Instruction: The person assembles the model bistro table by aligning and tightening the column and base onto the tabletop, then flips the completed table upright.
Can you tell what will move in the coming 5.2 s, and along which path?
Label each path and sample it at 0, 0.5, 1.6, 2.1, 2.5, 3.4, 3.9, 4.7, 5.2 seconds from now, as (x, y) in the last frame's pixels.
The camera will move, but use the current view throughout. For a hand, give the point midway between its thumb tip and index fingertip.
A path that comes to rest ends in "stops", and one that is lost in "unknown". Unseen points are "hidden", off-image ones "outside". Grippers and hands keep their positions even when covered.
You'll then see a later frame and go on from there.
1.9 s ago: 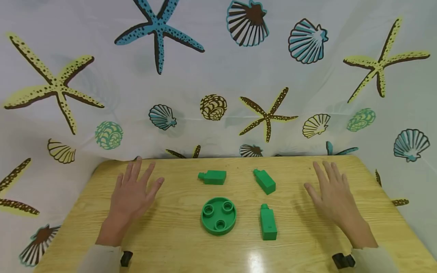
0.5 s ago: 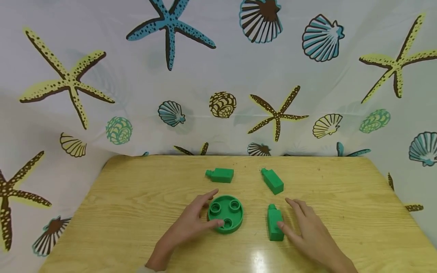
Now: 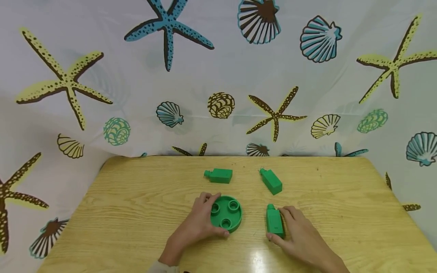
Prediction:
green block leg with threaded tip: (274, 222) (271, 216) (261, 196) (250, 196) (243, 199) (240, 204) (239, 205) (236, 208) (233, 208)
right hand: (255, 212) (260, 211) (245, 186) (236, 184) (231, 189) (226, 195) (224, 196) stops

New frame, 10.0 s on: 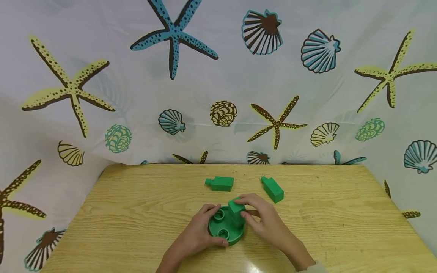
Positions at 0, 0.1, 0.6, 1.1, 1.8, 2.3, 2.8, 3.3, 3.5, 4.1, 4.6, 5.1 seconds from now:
round green tabletop with three sockets: (226, 225) (226, 225) (226, 225) (226, 225) (226, 226) (225, 226) (225, 226) (229, 219) (228, 217) (231, 213) stops
green block leg with threaded tip: (236, 212) (238, 212) (240, 213) (242, 215) (242, 216) (241, 217) (242, 217) (242, 219) (237, 220) (225, 218) (220, 215) (219, 212)
left hand: (214, 212) (214, 213) (214, 213) (215, 213) (215, 213) (216, 206) (237, 206) (236, 207) (231, 208) (223, 210) (216, 206) (214, 203)
right hand: (224, 201) (225, 201) (226, 200) (229, 203) (229, 204) (234, 196) (258, 178) (257, 185) (257, 185) (259, 182) (262, 184) (257, 183)

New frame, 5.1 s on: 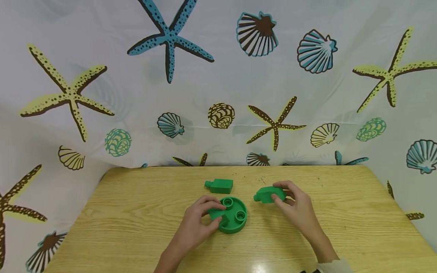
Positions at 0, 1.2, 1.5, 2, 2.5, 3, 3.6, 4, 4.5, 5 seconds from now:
green block leg with threaded tip: (270, 195) (252, 206) (250, 207) (247, 208) (244, 212) (244, 212) (242, 213) (239, 214) (236, 211) (236, 210)
right hand: (256, 185) (239, 193) (236, 196) (233, 200) (228, 202) (230, 202) (232, 202) (227, 204) (225, 200) (225, 198)

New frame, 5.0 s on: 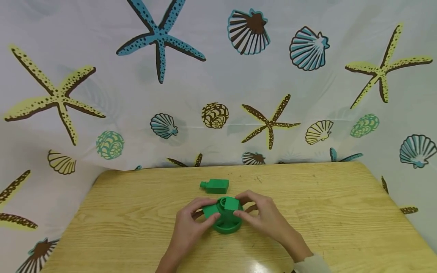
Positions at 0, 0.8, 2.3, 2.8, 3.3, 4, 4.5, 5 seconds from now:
green block leg with threaded tip: (213, 213) (214, 213) (213, 214) (213, 213) (213, 213) (211, 212) (208, 208) (205, 204)
green block leg with threaded tip: (231, 210) (236, 208) (240, 213) (240, 213) (239, 213) (241, 213) (235, 218) (225, 223)
left hand: (208, 200) (208, 201) (208, 201) (208, 201) (207, 201) (231, 205) (227, 206) (217, 212)
right hand: (220, 199) (224, 196) (225, 203) (225, 203) (225, 204) (236, 188) (221, 181) (211, 180)

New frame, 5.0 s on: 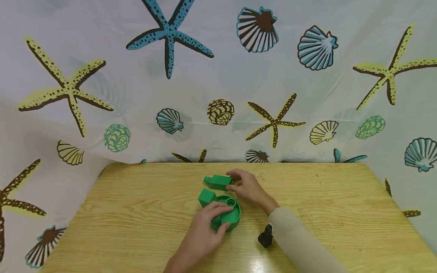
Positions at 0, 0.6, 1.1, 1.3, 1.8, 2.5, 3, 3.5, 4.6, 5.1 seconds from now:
round green tabletop with three sockets: (225, 213) (224, 212) (229, 209) stops
green block leg with threaded tip: (208, 199) (211, 194) (220, 188) (224, 186) (224, 186) (223, 186) (226, 186) stops
green block leg with threaded tip: (227, 218) (224, 217) (220, 212) (221, 209) stops
green block leg with threaded tip: (219, 182) (235, 180) (257, 181) (261, 182) (263, 185) (263, 196) (254, 195) (249, 197) (244, 204) (243, 203)
left hand: (220, 208) (220, 207) (215, 206) (215, 202) (217, 202) (217, 202) (216, 200) stops
right hand: (214, 176) (226, 172) (245, 173) (249, 173) (255, 175) (251, 180) (240, 183) (232, 188) (232, 194) (233, 194)

